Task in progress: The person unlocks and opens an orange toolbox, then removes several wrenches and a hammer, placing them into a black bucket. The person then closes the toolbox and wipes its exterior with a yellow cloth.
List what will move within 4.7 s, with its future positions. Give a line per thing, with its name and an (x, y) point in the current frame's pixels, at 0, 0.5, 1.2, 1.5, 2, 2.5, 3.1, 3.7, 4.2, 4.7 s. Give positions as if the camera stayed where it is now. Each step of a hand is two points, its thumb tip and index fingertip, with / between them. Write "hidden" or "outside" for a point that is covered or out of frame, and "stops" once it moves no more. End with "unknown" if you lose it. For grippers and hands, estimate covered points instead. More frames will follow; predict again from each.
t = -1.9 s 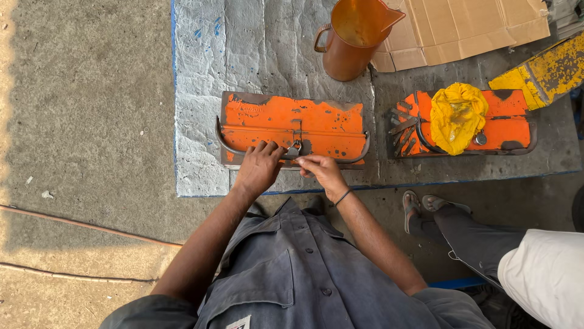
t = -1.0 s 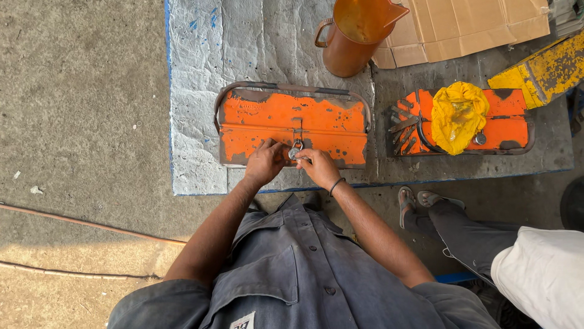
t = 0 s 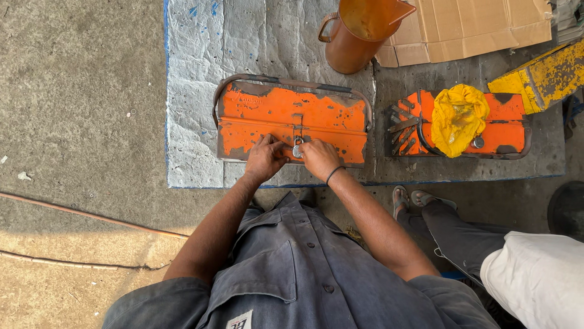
orange cantilever toolbox: (292, 122) (292, 122) (292, 122) (292, 122) (292, 122) (292, 122) (292, 122) (292, 122) (292, 122) (269, 168)
small silver padlock: (297, 150) (299, 149) (299, 149) (298, 149) (297, 149) (310, 146) (292, 150) (362, 161) (354, 149) (354, 149)
left hand: (287, 162)/(286, 148) (288, 161)/(286, 147) (288, 162)/(288, 148) (287, 161)/(288, 148) (287, 161)/(287, 148) (287, 159)/(286, 150) (294, 153)/(297, 141) (271, 197)/(267, 196) (241, 245)/(237, 242) (227, 269)/(223, 268)
right hand: (304, 154)/(301, 151) (305, 151)/(303, 151) (303, 150)/(304, 152) (303, 151)/(303, 151) (302, 155)/(299, 152) (316, 144)/(318, 153) (290, 157)/(285, 157) (370, 164)/(367, 169) (312, 158)/(315, 158) (282, 164)/(288, 150)

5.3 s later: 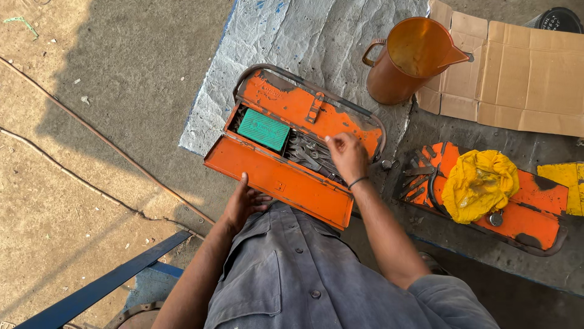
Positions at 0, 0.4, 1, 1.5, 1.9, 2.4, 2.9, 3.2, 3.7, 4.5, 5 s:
orange cantilever toolbox: (294, 146) (301, 143) (301, 141) (302, 135) (307, 127) (304, 124) (313, 99) stops
slim steel combination wrench: hidden hidden hidden hidden hidden hidden hidden hidden (301, 78) outside (246, 24)
left hand: (243, 175)/(265, 181) (254, 174)/(266, 181) (258, 173)/(268, 181) (259, 176)/(268, 182) (258, 175)/(261, 182) (262, 178)/(261, 188) (267, 86)/(264, 85) (274, 82)/(271, 78) (278, 83)/(278, 83) (276, 9)/(271, 8) (232, 51)/(233, 54)
right hand: (328, 139)/(334, 144) (370, 123)/(379, 109) (352, 162)/(356, 167) (371, 127)/(382, 118) (369, 130)/(374, 130) (342, 163)/(345, 162) (345, 151)/(348, 153) (351, 144)/(353, 147) (351, 142)/(353, 147) stops

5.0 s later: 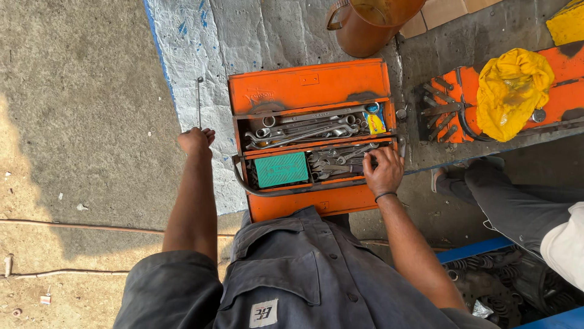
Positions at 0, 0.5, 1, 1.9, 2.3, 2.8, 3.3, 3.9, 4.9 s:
slim steel combination wrench: (199, 110) (253, 65) stops
long steel combination wrench: hidden hidden (297, 133) (231, 88) (213, 105) (243, 68) stops
left hand: (196, 130)/(198, 129) (219, 106)/(218, 106) (258, 135)/(258, 127) (205, 116)/(207, 119) (204, 126)/(203, 131) (214, 127)/(214, 122) (302, 155)/(300, 150) (320, 160)/(325, 149) (294, 153)/(299, 144)

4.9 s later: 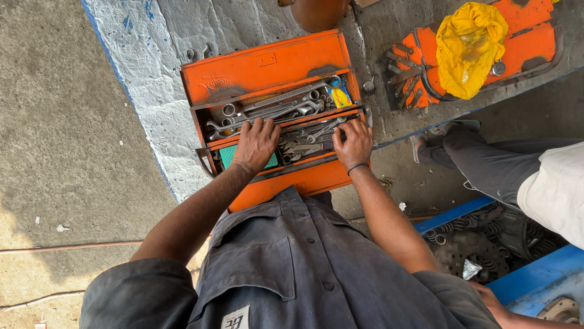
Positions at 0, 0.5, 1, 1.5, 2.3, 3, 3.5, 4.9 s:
double open-ended steel wrench: hidden hidden hidden (301, 146) (253, 134) (218, 176) (217, 175) (213, 185)
left hand: (267, 137)/(271, 127) (276, 135)/(279, 124) (275, 140)/(278, 124) (282, 138)/(282, 132) (239, 121)/(237, 123) (198, 138)/(209, 147) (199, 138)/(211, 148) (194, 148)/(206, 157)
right hand: (337, 127)/(340, 129) (338, 127)/(341, 130) (339, 127)/(343, 129) (339, 119)/(342, 125) (333, 123)/(337, 128) (298, 123)/(294, 126) (303, 116)/(302, 125) (324, 134)/(311, 119)

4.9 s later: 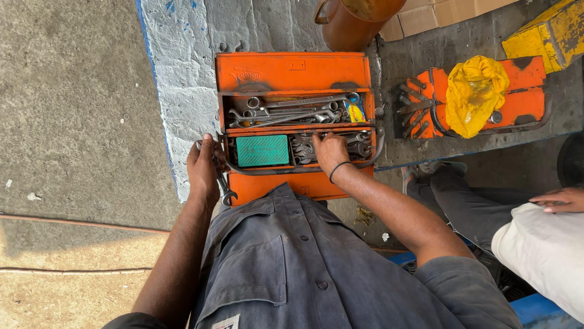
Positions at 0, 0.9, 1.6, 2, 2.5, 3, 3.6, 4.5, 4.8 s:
double open-ended steel wrench: (218, 174) (229, 162) (178, 164) (191, 132) (212, 95) hidden hidden hidden hidden
left hand: (207, 134)/(216, 146) (231, 128)/(235, 131) (161, 143)/(173, 142) (187, 120)/(193, 116) (209, 88)/(208, 79) (192, 160)/(199, 162) (218, 187)/(218, 184) (221, 193)/(226, 200) (218, 186)/(223, 192)
right hand: (328, 147)/(318, 131) (322, 145)/(323, 137) (310, 144)/(313, 143) (309, 148)/(315, 149) (309, 150)/(314, 149) (300, 149)/(305, 149) (315, 151)/(315, 141) (361, 196)/(360, 183) (366, 190)/(364, 181)

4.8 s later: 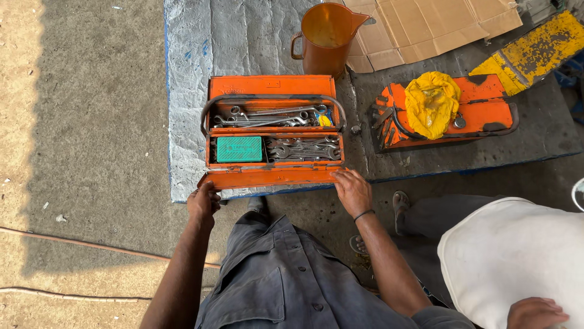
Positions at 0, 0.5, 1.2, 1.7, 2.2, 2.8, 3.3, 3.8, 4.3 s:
orange cantilever toolbox: (273, 133) (271, 148) (269, 157) (275, 146) (280, 151) (268, 144) (265, 137) (263, 141) (269, 153)
left hand: (211, 183)/(215, 190) (208, 220)/(213, 226) (232, 216)/(230, 215) (240, 185)/(239, 189) (251, 92)/(248, 95) (265, 74)/(251, 80) (256, 49)/(243, 56) (256, 85)/(248, 81) (243, 175)/(237, 174)
right hand: (336, 183)/(333, 174) (339, 211)/(335, 204) (320, 200)/(325, 194) (307, 172)/(311, 173) (316, 158)/(319, 167) (310, 158)/(312, 167) (309, 165)/(312, 172) (307, 158)/(309, 164) (298, 168)/(303, 178)

